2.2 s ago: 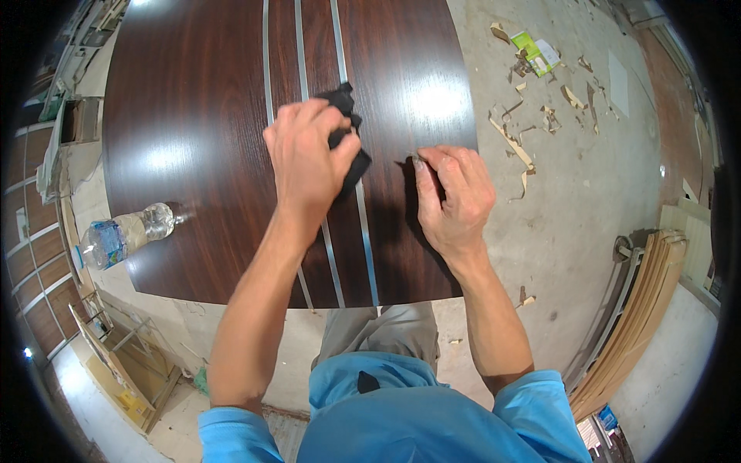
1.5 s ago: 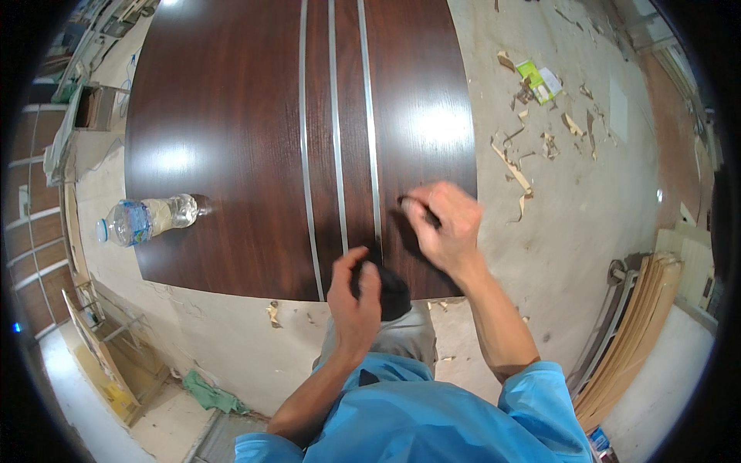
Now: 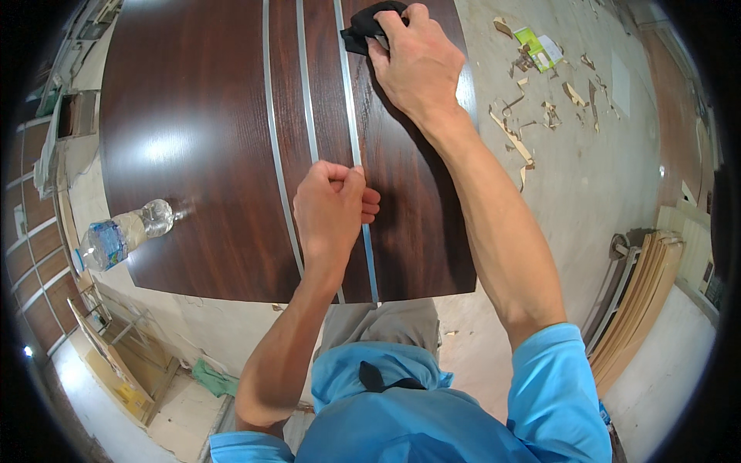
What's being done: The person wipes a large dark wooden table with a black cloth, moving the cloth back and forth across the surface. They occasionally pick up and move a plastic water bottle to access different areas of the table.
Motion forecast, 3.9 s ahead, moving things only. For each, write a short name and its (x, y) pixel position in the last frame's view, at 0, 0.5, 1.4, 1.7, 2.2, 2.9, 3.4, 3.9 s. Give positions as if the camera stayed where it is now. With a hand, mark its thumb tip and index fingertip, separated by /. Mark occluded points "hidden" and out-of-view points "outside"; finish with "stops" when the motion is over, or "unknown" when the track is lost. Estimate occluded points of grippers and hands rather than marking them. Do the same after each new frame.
black cloth: (370, 27) (368, 26) (349, 66) (364, 282) (332, 218) (246, 111) stops
left hand: (358, 168)/(355, 181) (350, 147)/(343, 160) (351, 162)/(340, 175) (269, 275)/(277, 269) (311, 264)/(299, 225) (254, 128)/(240, 101) (249, 126)/(234, 99) (249, 126)/(234, 99)
right hand: (373, 45)/(385, 32) (370, 44)/(382, 32) (351, 97)/(359, 82) (378, 300)/(367, 293) (337, 250)/(337, 198) (394, 133)/(385, 127) (382, 131)/(378, 131) (392, 143)/(379, 141)

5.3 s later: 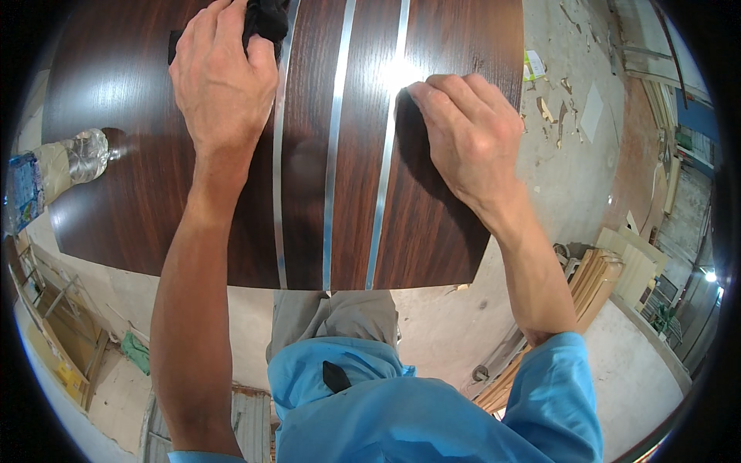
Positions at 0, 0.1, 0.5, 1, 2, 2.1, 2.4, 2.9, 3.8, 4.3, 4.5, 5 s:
black cloth: (255, 21) (255, 21) (254, 22) (254, 21) (254, 24) (255, 24) (274, 22) (396, 140) (397, 248) (316, 318) (261, 311) (366, 287)
small metal scraper blade: hidden hidden (404, 105) (404, 108) (404, 117) (403, 120) (402, 204) (503, 248) (537, 294) (481, 307) (458, 311) (446, 312)
left hand: (246, 36)/(236, 0) (246, 36)/outside (247, 34)/outside (246, 36)/outside (251, 37)/(239, 2) (253, 34)/outside (285, 46)/(273, 4) (368, 164)/(392, 123) (403, 288)/(409, 250) (304, 316)/(314, 304) (243, 307)/(236, 284) (370, 284)/(374, 273)
right hand: (424, 100)/(417, 92) (426, 98)/(419, 90) (424, 115)/(414, 108) (425, 118)/(416, 111) (424, 143)/(418, 131) (425, 139)/(418, 127) (428, 221)/(421, 206) (496, 242)/(500, 236) (529, 281)/(521, 276) (509, 316)/(504, 302) (448, 311)/(446, 297) (437, 310)/(437, 302)

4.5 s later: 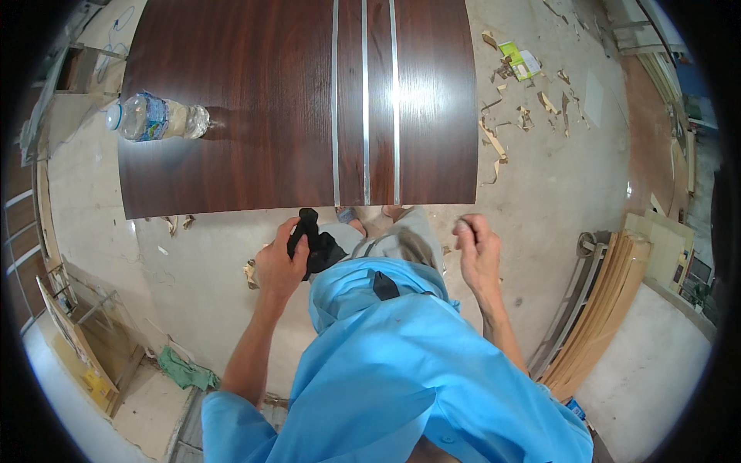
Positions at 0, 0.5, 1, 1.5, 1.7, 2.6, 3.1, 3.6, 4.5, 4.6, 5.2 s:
black cloth: (315, 243) (395, 206) (404, 204) (378, 239) (374, 235) (391, 218) (401, 223) (370, 259) (360, 224) (358, 224) (347, 215)
small metal scraper blade: (468, 227) (456, 223) (468, 220) (421, 209) (399, 202) (403, 198) (418, 189) (416, 198) (414, 213) (410, 214) (402, 211)
left hand: (300, 239)/(296, 222) (397, 207)/(399, 192) (396, 197)/(394, 188) (371, 212)/(356, 216) (364, 209)/(349, 215) (386, 207)/(379, 195) (395, 209)/(390, 201) (376, 253)/(375, 249) (353, 205)/(348, 197) (347, 197)/(343, 191) (331, 172)/(330, 169)
right hand: (459, 225)/(457, 218) (449, 220)/(449, 216) (462, 215)/(459, 211) (419, 209)/(422, 201) (403, 204)/(407, 200) (405, 207)/(412, 201) (415, 187)/(424, 188) (441, 159)/(451, 161) (415, 215)/(410, 215) (413, 218)/(407, 219) (401, 217)/(392, 230)

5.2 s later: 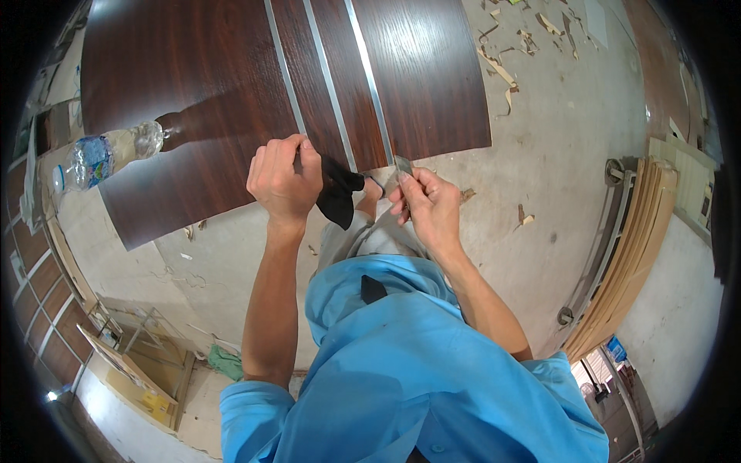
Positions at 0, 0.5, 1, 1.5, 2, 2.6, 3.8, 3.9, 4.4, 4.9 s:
black cloth: (335, 188) (333, 188) (332, 188) (415, 146) (349, 117) (341, 35) hidden hidden hidden hidden
small metal scraper blade: (403, 168) (402, 168) (416, 163) (519, 168) hidden hidden hidden hidden hidden hidden
left hand: (304, 142)/(302, 139) (303, 141)/(302, 141) (300, 143)/(299, 143) (426, 89)/(409, 51) (413, 131)/(393, 81) (372, 36)/(316, 23) unknown
right hand: (403, 175)/(395, 193) (399, 176)/(390, 188) (414, 173)/(411, 168) (514, 165)/(507, 159) (546, 164)/(543, 170) outside unknown

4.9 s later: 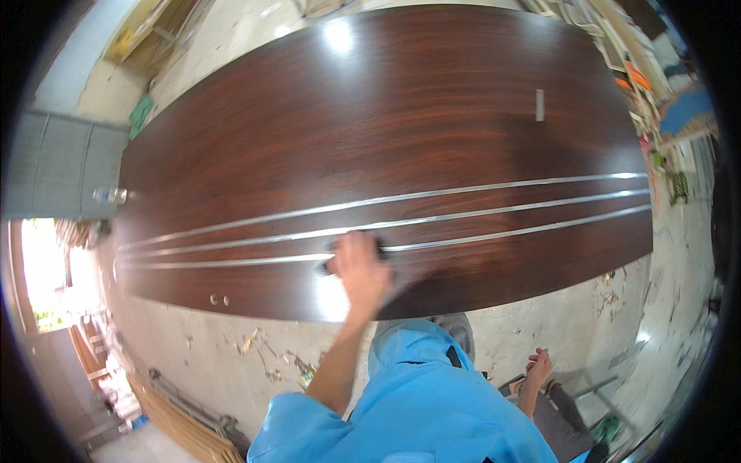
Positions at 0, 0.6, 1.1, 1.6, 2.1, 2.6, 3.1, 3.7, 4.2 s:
black cloth: (354, 251) (539, 234) (413, 192) (513, 173) (584, 162) (572, 168) (660, 267) (612, 199) (456, 208)
left hand: (376, 266)/(362, 242) (549, 264)/(559, 237) (444, 203)/(427, 172) (590, 199)/(594, 178) (583, 178)/(580, 150) (582, 180)/(576, 152) (658, 268)/(657, 262) (612, 226)/(598, 210) (403, 357)/(402, 348)
right hand: (545, 349)/(535, 350) (568, 333)/(557, 335) (577, 329)/(566, 336) (625, 298)/(615, 304) (610, 319)/(601, 326) (613, 302)/(604, 309) (653, 267)/(648, 268) (612, 204)/(614, 185) (450, 224)/(445, 199)

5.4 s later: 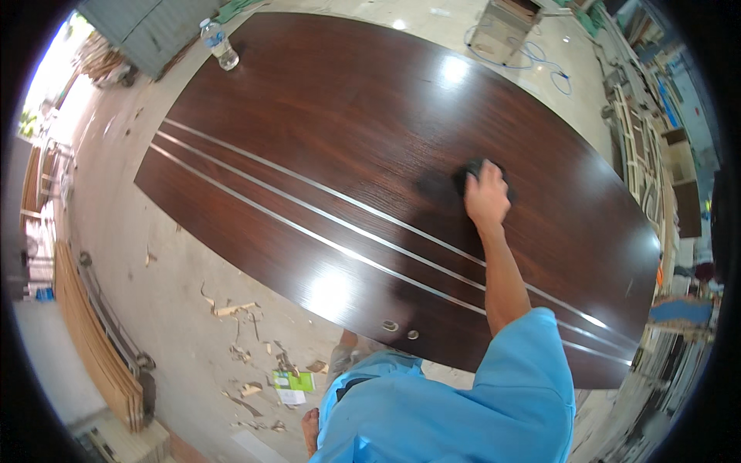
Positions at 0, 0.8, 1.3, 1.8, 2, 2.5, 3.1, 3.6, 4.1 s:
black cloth: (480, 181) (304, 129) (396, 163) (289, 120) (355, 124) (222, 86) (252, 43) (208, 66) (146, 186)
clear plastic water bottle: (219, 45) (219, 45) (219, 45) (219, 45) (222, 42) (124, 100) (119, 169) (139, 153) (130, 114)
left hand: (315, 406)/(315, 407) (197, 126)/(193, 117) (189, 84)/(181, 81) (220, 61)/(211, 43) (232, 55)/(227, 41) (136, 103)/(129, 101) (126, 169)/(120, 171) (146, 158)/(144, 152) (138, 122)/(138, 111)
right hand: (469, 179)/(486, 165) (291, 139)/(309, 120) (383, 157)/(406, 157) (275, 128)/(291, 111) (349, 113)/(370, 114) (214, 94)/(219, 82) (249, 44)/(259, 34) (197, 79)/(201, 72) (133, 199)/(135, 195)

